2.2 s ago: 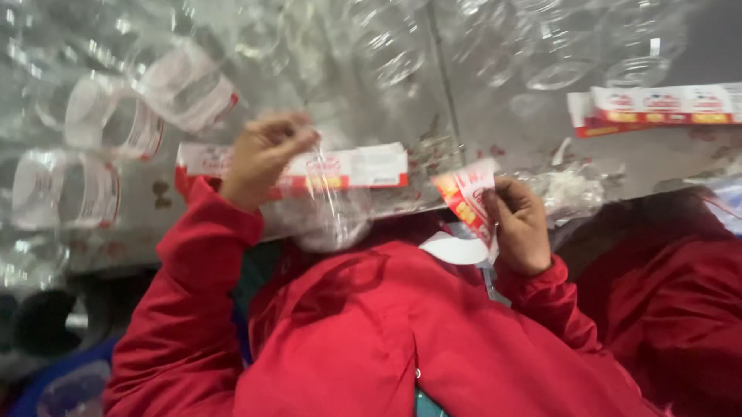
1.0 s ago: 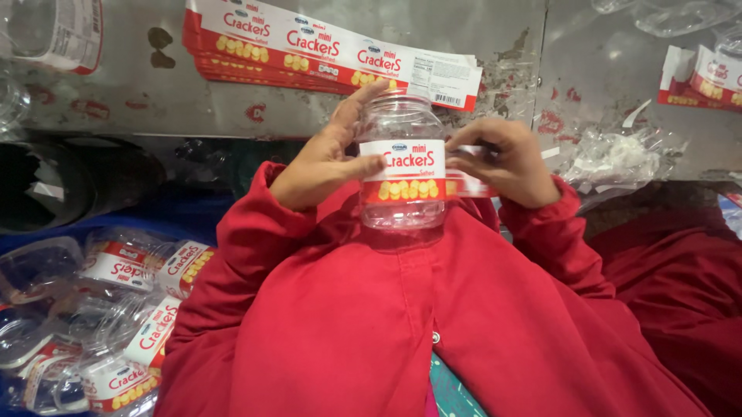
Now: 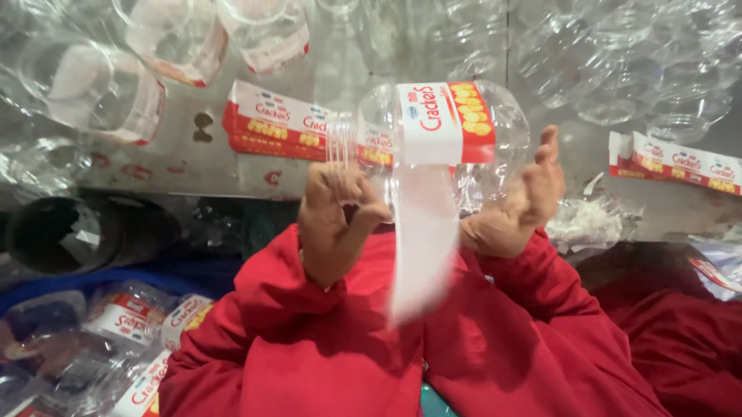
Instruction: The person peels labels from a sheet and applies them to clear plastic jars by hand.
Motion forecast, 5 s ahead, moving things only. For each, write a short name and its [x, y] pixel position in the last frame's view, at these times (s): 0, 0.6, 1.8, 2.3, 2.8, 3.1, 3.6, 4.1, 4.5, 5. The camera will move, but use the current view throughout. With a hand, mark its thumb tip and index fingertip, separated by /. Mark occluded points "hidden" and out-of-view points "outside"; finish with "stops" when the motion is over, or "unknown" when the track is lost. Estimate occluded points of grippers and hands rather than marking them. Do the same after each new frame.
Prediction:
clear plastic jar: [431, 145] [481, 173] [138, 130] stops
red and white Crackers label: [435, 156] [470, 185] [150, 130] stops
red and white Crackers label: hidden hidden [336, 139] [331, 144] [338, 144] [342, 147] [348, 172] [362, 187] [353, 178] [363, 182]
left hand: [384, 203]/[352, 192] [416, 233]/[390, 223] [261, 147]/[238, 133] [386, 180]/[379, 140] [370, 178]/[371, 170] [369, 171]/[368, 166] [403, 205]/[403, 198] [411, 218]/[417, 198] [403, 205]/[405, 184] [405, 215]/[401, 198]
right hand: [454, 226]/[505, 200] [471, 190]/[472, 171] [419, 189]/[437, 146] [414, 187]/[429, 148] [418, 190]/[429, 158] [440, 182]/[435, 173] [423, 193]/[424, 167] [464, 170]/[447, 175] [422, 196]/[432, 188] [463, 199]/[465, 181]

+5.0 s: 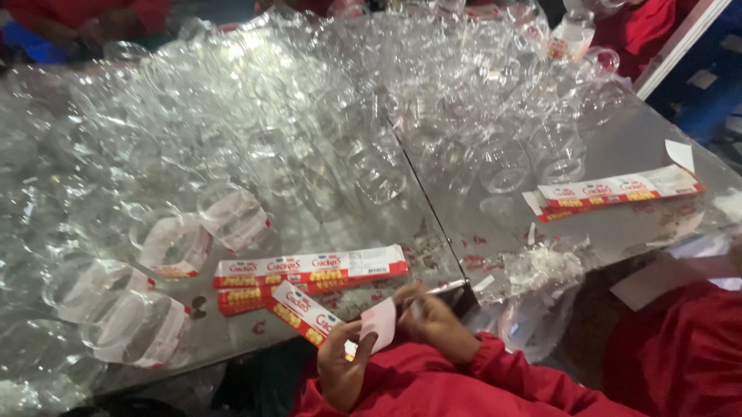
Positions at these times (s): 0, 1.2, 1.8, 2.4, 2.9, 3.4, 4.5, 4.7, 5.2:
red and white Crackers label: [330, 322] [361, 351] [371, 353] [367, 358] [357, 357] [414, 382] [425, 320] [426, 317] [418, 302]
clear plastic jar: hidden hidden hidden hidden hidden hidden hidden [332, 234] [337, 339]
white label backing strip: hidden hidden [435, 346] [505, 312] [498, 314] hidden hidden hidden hidden
left hand: [375, 338]/[367, 325] [400, 357]/[402, 343] [398, 356]/[397, 334] [402, 363]/[402, 343] [401, 360]/[404, 351] [428, 353]/[416, 332] [320, 208]/[299, 199] [335, 206]/[305, 195] [317, 320]/[312, 283]
right hand: [416, 308]/[412, 293] [400, 342]/[394, 327] [422, 332]/[426, 318] [523, 264]/[518, 266] [512, 275]/[516, 273] [400, 349]/[386, 333] [410, 310]/[408, 295] [411, 302]/[410, 288] [403, 292]/[403, 281]

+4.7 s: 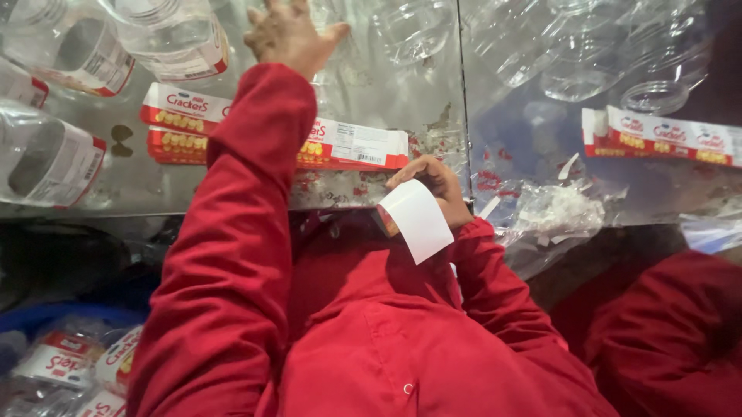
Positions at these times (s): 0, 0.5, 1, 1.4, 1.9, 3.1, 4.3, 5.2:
red and white Crackers label: [415, 220] [413, 203] [363, 196] [337, 224] [336, 235] [327, 175] [131, 204] hidden
clear plastic jar: [322, 72] [304, 217] [318, 227] [317, 239] [323, 236] [326, 178] [118, 202] hidden
left hand: [334, 29]/outside [282, 196]/[283, 143] [287, 209]/[288, 167] [223, 199]/[296, 175] [297, 229]/[294, 176] [312, 211]/[286, 210] [147, 194]/[106, 212] [12, 182]/outside
right hand: [403, 196]/[407, 179] [397, 184]/[401, 169] [376, 181]/[369, 174] [363, 209]/[357, 201] [368, 218]/[364, 210] [339, 202]/[332, 192] [356, 171]/[351, 148] [355, 179]/[350, 158]

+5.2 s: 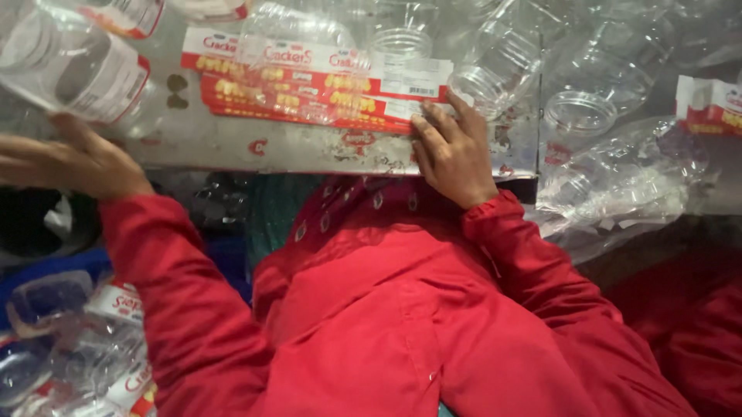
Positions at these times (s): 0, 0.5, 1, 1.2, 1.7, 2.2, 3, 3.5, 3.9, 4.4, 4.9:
red and white Crackers label: [319, 64] [319, 64] [315, 57] [311, 63] [318, 76] [303, 73] [372, 166] [378, 167] [382, 163] [389, 160] [389, 160]
clear plastic jar: [296, 60] [315, 14] [298, 12] [298, 12] hidden hidden hidden hidden hidden hidden hidden
left hand: [73, 112]/outside [365, 74]/[373, 23] [409, 103]/[396, 39] [387, 93]/[386, 71] [386, 108]/[386, 106] [365, 98]/[350, 107] [424, 216]/[423, 199] [396, 202]/[397, 193] [419, 224]/[416, 208] [392, 208]/[383, 204] [409, 222]/[406, 218]
right hand: [418, 144]/[417, 121] [422, 145]/[423, 120] [426, 145]/[432, 114] [427, 146]/[433, 113] [424, 145]/[447, 111] [425, 148]/[447, 109] [450, 203]/[449, 185] [409, 230]/[408, 223] [410, 226]/[412, 223] [416, 222]/[414, 215] [411, 231]/[409, 226]

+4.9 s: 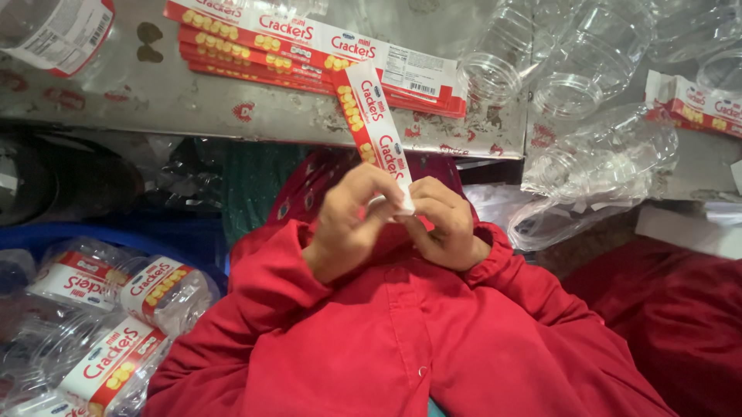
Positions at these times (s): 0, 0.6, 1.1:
red and white Crackers label: [378, 139] [411, 177] [379, 154]
left hand: [399, 205]/[397, 200] [407, 225]/[402, 211] [335, 171]/[335, 167]
right hand: [401, 214]/[399, 209] [523, 226]/[532, 213] [505, 173]/[554, 132]

